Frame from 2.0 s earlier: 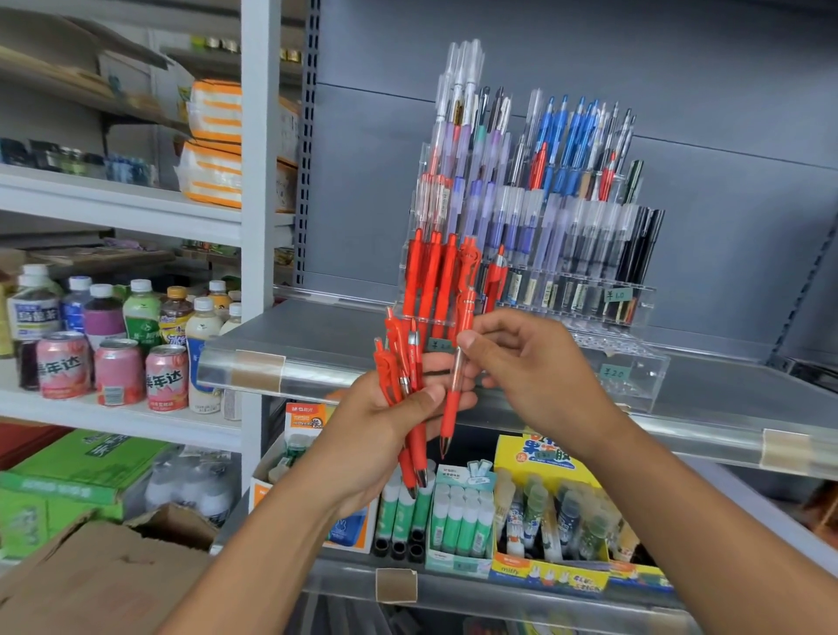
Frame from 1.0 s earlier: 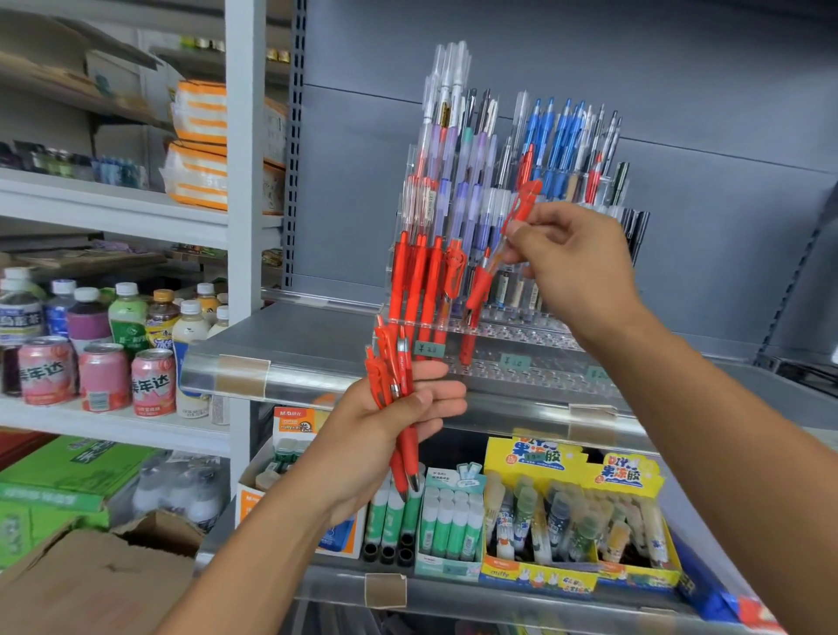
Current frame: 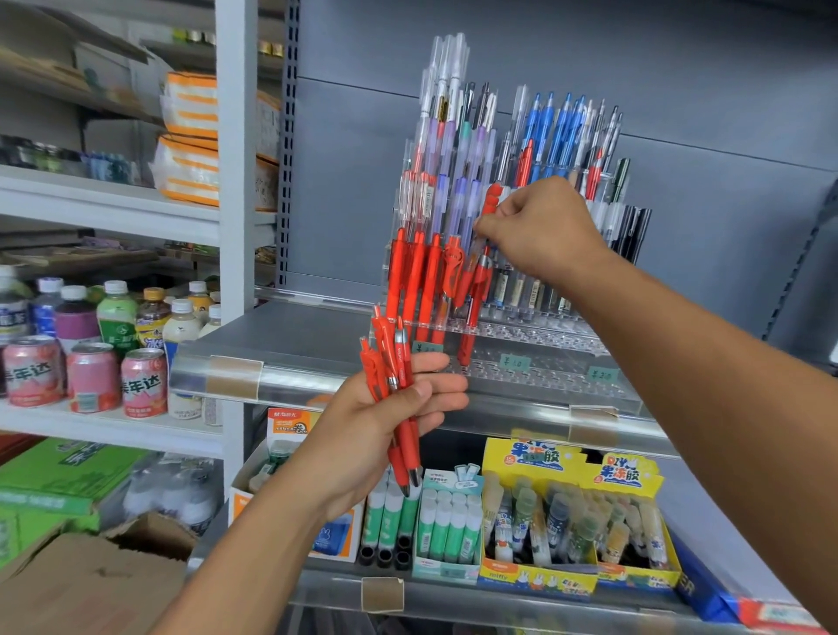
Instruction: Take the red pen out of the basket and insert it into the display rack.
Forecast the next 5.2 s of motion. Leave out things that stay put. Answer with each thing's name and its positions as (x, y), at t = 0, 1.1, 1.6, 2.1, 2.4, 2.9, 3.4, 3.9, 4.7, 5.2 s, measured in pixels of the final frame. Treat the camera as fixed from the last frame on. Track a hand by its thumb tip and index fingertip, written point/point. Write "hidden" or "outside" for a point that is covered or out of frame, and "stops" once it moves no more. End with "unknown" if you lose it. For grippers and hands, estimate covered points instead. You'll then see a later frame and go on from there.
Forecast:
red pen with clear barrel: (475, 249) (460, 293) (465, 302) stops
red pen with silver clip: (406, 386) (412, 393) (405, 390) (410, 392) (427, 393) (475, 327) (515, 237) (481, 302) stops
red pen with clear barrel: (395, 393) (401, 398) (393, 396) (399, 398) (397, 390) (398, 397) (402, 397) (396, 394) (410, 406) (425, 397)
red retractable pen: (385, 414) (389, 419) (382, 418) (387, 419) (386, 420) (387, 423) (392, 426) (386, 422) (395, 431) (392, 431)
left hand: (427, 387)/(446, 359) (432, 392)/(453, 367) (427, 390)/(447, 362) (432, 385)/(451, 361) (425, 386)/(449, 366) (428, 395)/(453, 375) (430, 394)/(453, 378) (425, 386)/(450, 373) (443, 408)/(470, 406) (438, 405)/(465, 378)
right hand: (485, 220)/(511, 243) (455, 272)/(477, 270) (474, 211)/(473, 200) (390, 365)/(418, 374) (422, 343)/(425, 341) (486, 276)/(480, 279) (523, 204)/(518, 204) (485, 256)/(496, 251) (402, 350)/(397, 360) (432, 336)/(423, 323)

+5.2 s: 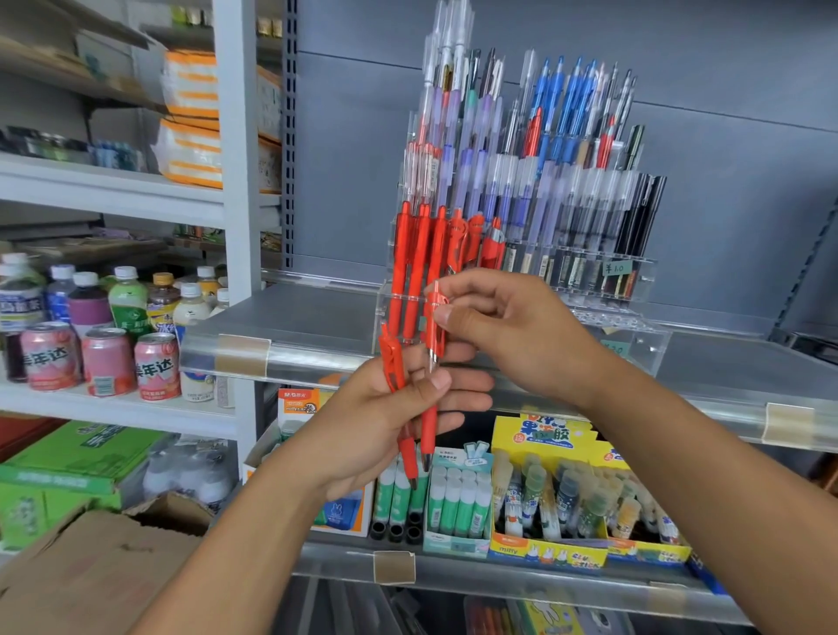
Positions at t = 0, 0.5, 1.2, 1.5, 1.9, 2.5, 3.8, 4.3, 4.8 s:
red pen with clear barrel: (432, 369) (445, 383) (467, 302) (489, 217) (476, 223) (472, 246) (473, 236) (473, 236) hidden
red retractable pen: (399, 403) (410, 420) (398, 413) (397, 408) (390, 398) (383, 387) (404, 372) (441, 343) (474, 246)
left hand: (445, 376)/(473, 351) (458, 397)/(487, 388) (445, 383)/(472, 368) (442, 377)/(469, 365) (434, 369)/(465, 356) (429, 354)/(459, 341) (412, 335)/(412, 338) (432, 360)/(451, 340) (409, 326)/(441, 314)
right hand: (439, 309)/(430, 296) (451, 331)/(448, 338) (484, 248)/(477, 246) (508, 160)/(501, 166) (488, 167)/(484, 176) (479, 179)/(485, 195) (415, 293)/(412, 312) (429, 286)/(448, 292) (488, 204)/(490, 207)

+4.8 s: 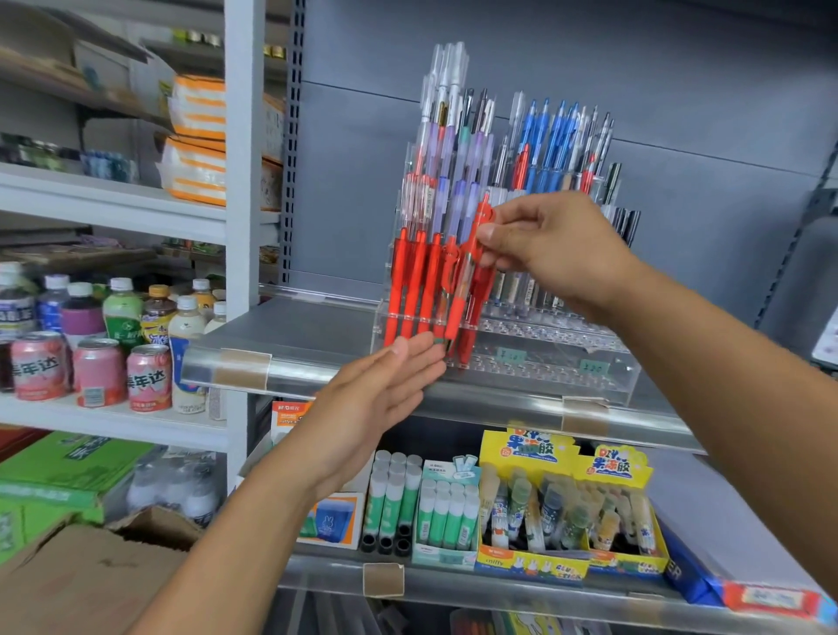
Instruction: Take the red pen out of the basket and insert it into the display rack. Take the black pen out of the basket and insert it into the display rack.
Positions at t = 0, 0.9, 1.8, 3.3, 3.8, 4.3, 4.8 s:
red retractable pen: (466, 272) (462, 289) (462, 298) hidden hidden hidden hidden
left hand: (406, 345)/(435, 334) (375, 329)/(431, 334) (368, 323)/(430, 334) outside outside outside outside
right hand: (479, 235)/(481, 238) (462, 258)/(484, 266) (463, 274)/(471, 224) outside/(458, 634) outside outside outside

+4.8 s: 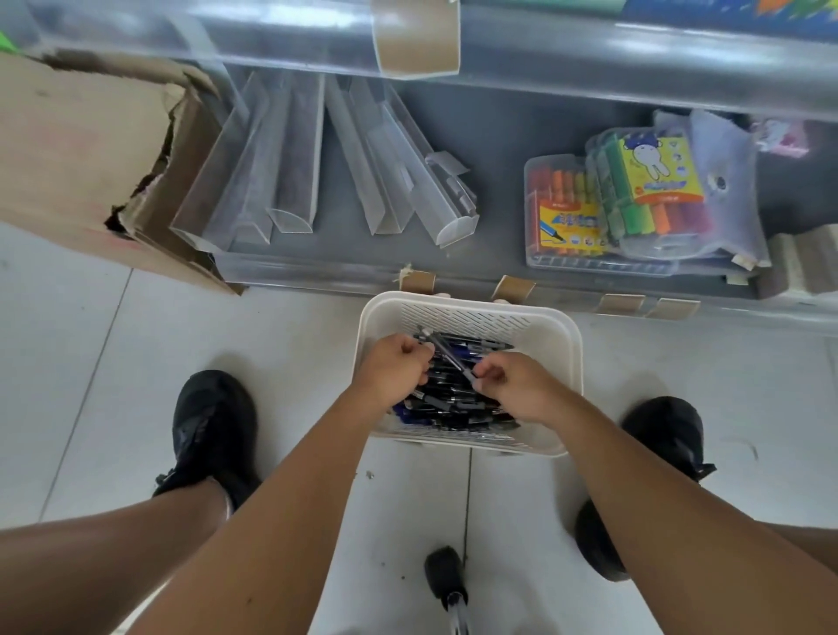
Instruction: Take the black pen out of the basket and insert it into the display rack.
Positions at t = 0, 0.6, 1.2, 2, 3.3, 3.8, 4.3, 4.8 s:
bunch of black pens: (449, 357) (421, 348) (419, 349) (419, 345) (403, 341) (414, 352) (401, 347) (407, 340)
black pen: hidden hidden hidden hidden (443, 342) (422, 335) hidden hidden
left hand: (428, 342)/(430, 357) (424, 328)/(428, 317) (425, 333)/(433, 323) (433, 337)/(440, 329) (414, 329)/(427, 327) (425, 340)/(439, 326) (411, 332)/(423, 323) (415, 328)/(431, 320)
right hand: (471, 381)/(470, 377) (485, 390)/(471, 380) (498, 388)/(487, 387) (442, 370)/(437, 368) (460, 381)/(457, 372) (437, 370)/(433, 363) (475, 353)/(461, 361) (489, 403)/(478, 377)

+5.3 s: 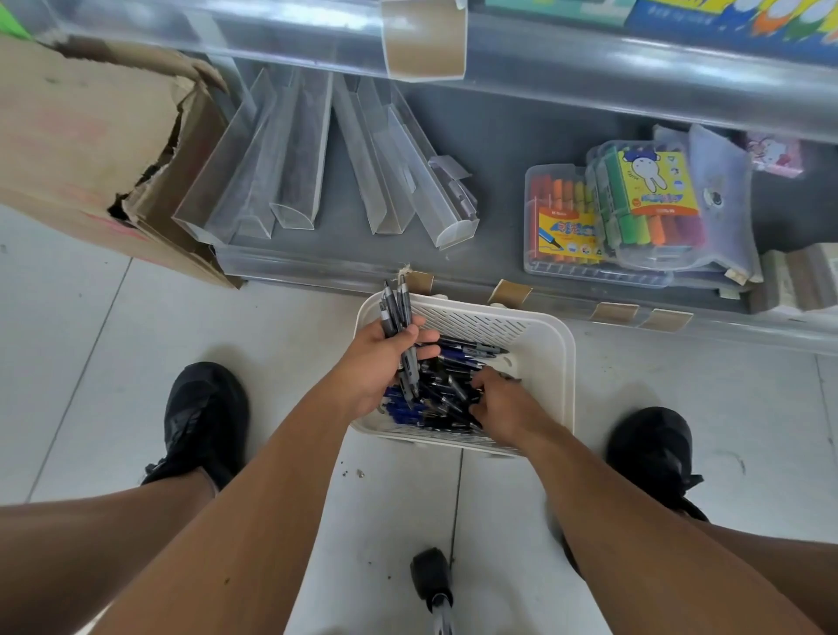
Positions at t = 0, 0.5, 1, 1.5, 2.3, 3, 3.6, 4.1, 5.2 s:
black pen: (461, 390) (438, 340) (413, 335) hidden hidden hidden hidden hidden hidden
black pen: hidden hidden hidden hidden (454, 383) (412, 330) hidden hidden hidden
black retractable pen: hidden hidden hidden hidden hidden hidden hidden (442, 406) (438, 345)
left hand: (412, 325)/(427, 321) (414, 331)/(426, 324) (415, 326)/(432, 326) (413, 322)/(428, 320) (410, 318)/(423, 316) (413, 322)/(427, 324) (418, 328)/(423, 321) (429, 328)/(426, 333) (422, 330)/(427, 318)
right hand: (473, 406)/(473, 386) (442, 371)/(439, 362) (420, 364)/(419, 361) (470, 390)/(462, 379) (472, 402)/(461, 394) (423, 364)/(408, 353) (459, 397)/(454, 385) (454, 412)/(450, 400) (440, 377)/(438, 356)

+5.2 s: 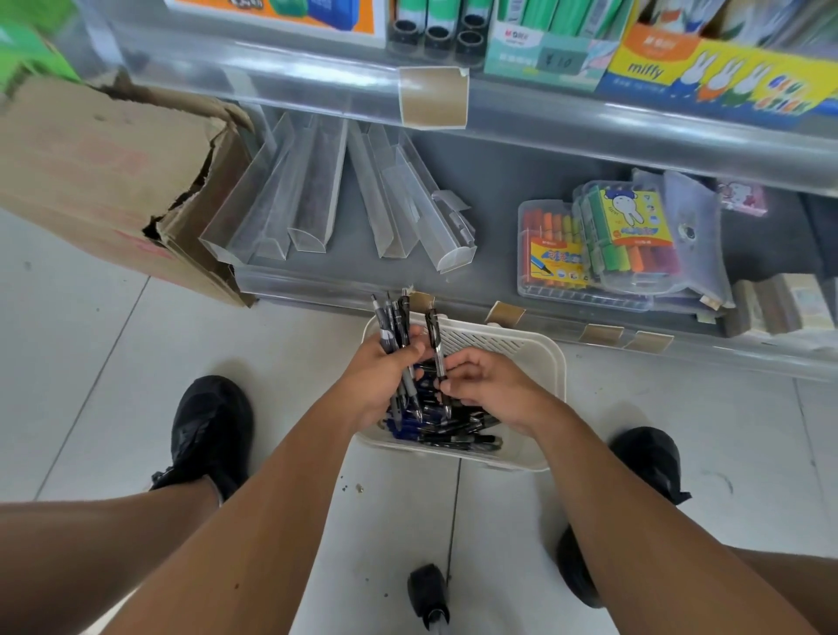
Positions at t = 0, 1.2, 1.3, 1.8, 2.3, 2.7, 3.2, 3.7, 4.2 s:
bunch of black pens: (399, 356) outside hidden hidden hidden hidden hidden hidden hidden
black retractable pen: (439, 360) outside hidden hidden hidden hidden hidden hidden hidden
left hand: (423, 345)/(428, 334) outside unknown
right hand: (439, 389)/(438, 369) outside unknown

